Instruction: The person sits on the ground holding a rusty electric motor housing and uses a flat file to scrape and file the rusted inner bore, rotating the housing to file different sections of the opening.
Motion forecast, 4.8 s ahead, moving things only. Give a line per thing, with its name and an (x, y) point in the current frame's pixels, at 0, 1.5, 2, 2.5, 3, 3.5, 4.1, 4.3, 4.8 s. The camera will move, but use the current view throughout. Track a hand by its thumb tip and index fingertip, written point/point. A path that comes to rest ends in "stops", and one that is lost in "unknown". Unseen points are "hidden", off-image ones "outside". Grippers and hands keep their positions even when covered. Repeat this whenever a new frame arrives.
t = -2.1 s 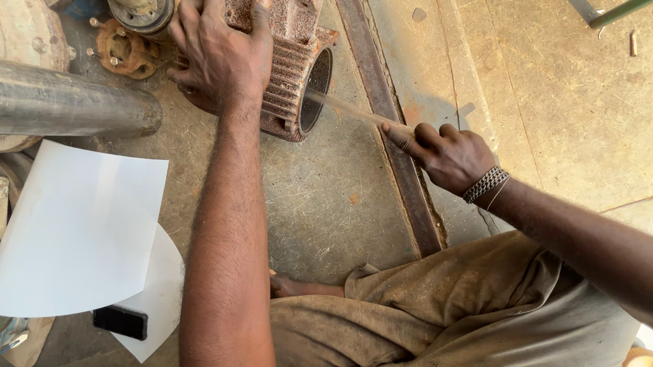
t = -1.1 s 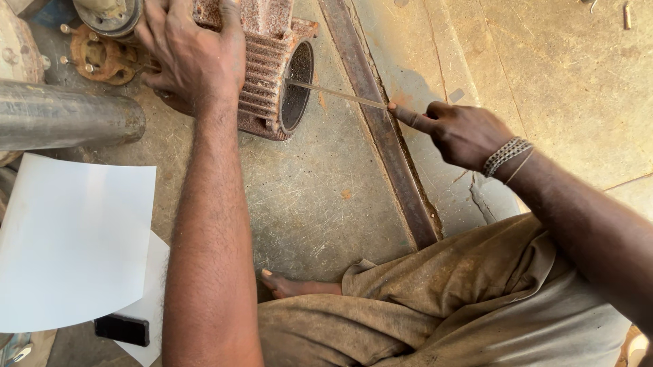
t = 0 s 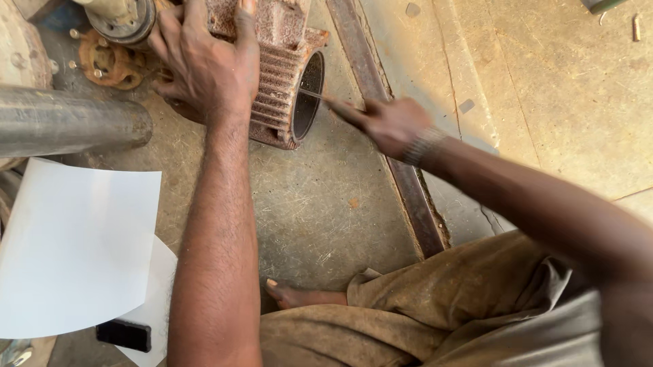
rusty finned motor housing: (257, 65) (257, 69) (256, 65) (248, 67) (247, 64) (242, 80) (253, 74) (252, 66) (252, 68)
long flat metal file: (316, 96) (331, 104) (339, 96) (380, 111) (362, 132) (350, 136) (364, 129) (297, 110) (294, 111)
left hand: (249, 9)/outside (256, 11)/(207, 3) outside (244, 11)/outside (249, 20)/outside (237, 51)/(173, 20) (254, 23)/(204, 1) (254, 19)/outside (249, 20)/outside
right hand: (375, 111)/(334, 103) (397, 134)/(362, 119) (419, 120)/(375, 108) (489, 167)/(452, 140) (467, 179)/(433, 154) (452, 179)/(412, 154) (444, 153)/(406, 139) (320, 116)/(314, 119) (339, 131)/(311, 114)

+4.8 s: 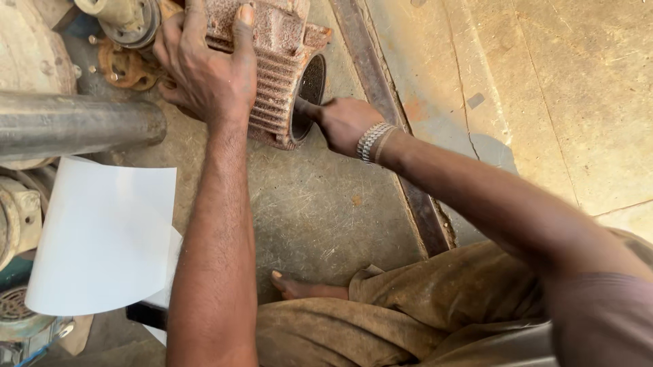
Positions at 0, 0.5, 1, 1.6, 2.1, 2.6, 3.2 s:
rusty finned motor housing: (257, 65) (257, 66) (256, 64) (249, 65) (233, 73) (223, 84) (223, 83)
long flat metal file: (302, 106) (302, 108) (300, 107) (380, 111) (377, 131) (370, 149) (356, 144)
left hand: (252, 17)/outside (250, 20)/outside (241, 15)/outside (232, 5)/outside (213, 26)/outside (189, 38)/(137, 7) (190, 36)/(138, 8)
right hand: (348, 125)/(319, 109) (343, 123)/(320, 109) (336, 112)/(306, 101) (485, 127)/(453, 106) (452, 150)/(454, 141) (443, 167)/(440, 157) (433, 170)/(428, 149)

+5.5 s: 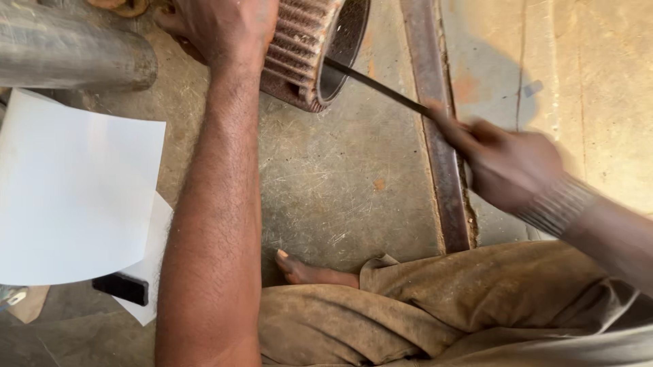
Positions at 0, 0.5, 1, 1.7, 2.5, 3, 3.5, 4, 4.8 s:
rusty finned motor housing: hidden (283, 18) (286, 17) outside outside (267, 17) (270, 15) (264, 18) (258, 19)
long flat metal file: (377, 87) (370, 85) (367, 86) (349, 77) (320, 66) (326, 78) (335, 89) (341, 87) (426, 108)
right hand: (455, 131)/(408, 100) (428, 130)/(390, 79) (424, 131)/(391, 81) (401, 119)/(384, 89) (366, 100)/(340, 65) (365, 115)/(337, 74) (396, 130)/(363, 95) (410, 119)/(360, 90) (508, 165)/(479, 120)

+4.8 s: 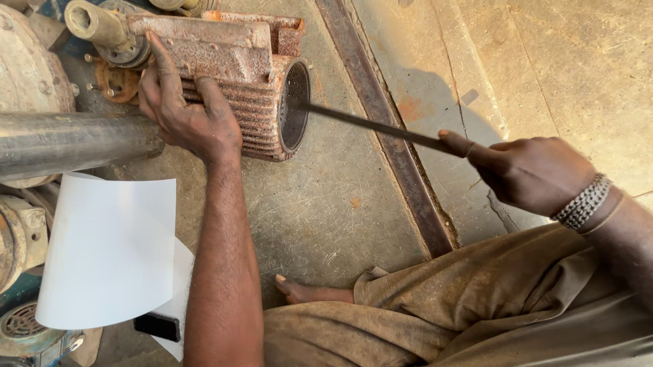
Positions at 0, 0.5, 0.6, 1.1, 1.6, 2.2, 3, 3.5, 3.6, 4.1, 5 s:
rusty finned motor housing: (231, 88) (229, 87) (229, 86) (232, 85) (231, 85) (239, 86) (251, 72) (256, 74) (253, 73) (251, 65) (251, 79)
long flat metal file: (386, 129) (351, 136) (348, 137) (293, 119) (292, 124) (329, 123) (349, 109) (351, 121) (325, 111) (326, 102) (355, 122)
left hand: (200, 85)/(154, 40) (197, 85)/(150, 41) (198, 86)/(152, 42) (204, 80)/(158, 38) (208, 77)/(157, 35) (211, 75)/(166, 39) (242, 58)/(208, 24) (239, 71)/(211, 38) (233, 71)/(203, 37) (234, 49)/(191, 11) (235, 76)/(189, 46)
right hand: (471, 167)/(434, 132) (434, 175)/(404, 139) (431, 181)/(401, 143) (317, 126)/(315, 124) (323, 128)/(297, 110) (385, 132)/(350, 119) (400, 134)/(362, 102) (404, 153)/(374, 120) (350, 134)/(336, 117) (352, 118)/(333, 101) (400, 144)/(374, 114)

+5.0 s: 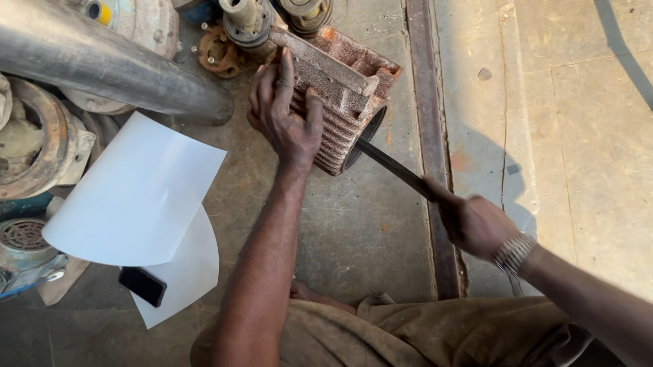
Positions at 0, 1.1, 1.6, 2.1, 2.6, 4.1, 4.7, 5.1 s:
rusty finned motor housing: (326, 102) (328, 100) (329, 101) (328, 101) (325, 99) (327, 90) (331, 83) (336, 75)
long flat metal file: (398, 170) (371, 150) (366, 149) (359, 151) (404, 162) (370, 141) (377, 138) (391, 139)
left hand: (313, 94)/(288, 56) (308, 96)/(286, 54) (309, 93)/(285, 56) (306, 96)/(282, 54) (299, 92)/(278, 54) (292, 85)/(250, 61) (377, 89)/(337, 47) (367, 78)/(330, 32)
right hand: (433, 205)/(418, 170) (389, 166)/(374, 138) (381, 169)/(372, 150) (376, 164)/(363, 147) (460, 218)/(440, 180) (391, 161)/(373, 130) (405, 160)/(388, 131) (444, 193)/(431, 153)

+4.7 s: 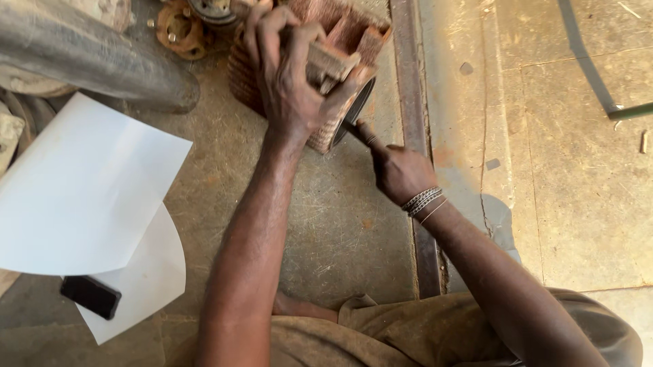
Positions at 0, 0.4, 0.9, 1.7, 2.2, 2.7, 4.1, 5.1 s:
rusty finned motor housing: (311, 69) (317, 61) (303, 77) (312, 69) (317, 61) (318, 57) (310, 69) (310, 57)
long flat metal file: (355, 131) (369, 133) (376, 148) (369, 141) (377, 144) (373, 138) (387, 133) (410, 150)
left hand: (361, 78)/(318, 30) (350, 66)/(310, 14) (323, 106)/(281, 76) (340, 76)/(296, 32) (348, 64)/outside (359, 61)/(314, 7) (353, 62)/(309, 1) (342, 56)/(298, 15)
right hand: (383, 155)/(366, 124) (421, 188)/(409, 148) (438, 194)/(401, 161) (413, 182)/(389, 147) (415, 187)/(402, 148) (406, 174)/(396, 144) (444, 174)/(417, 149) (473, 220)/(456, 180)

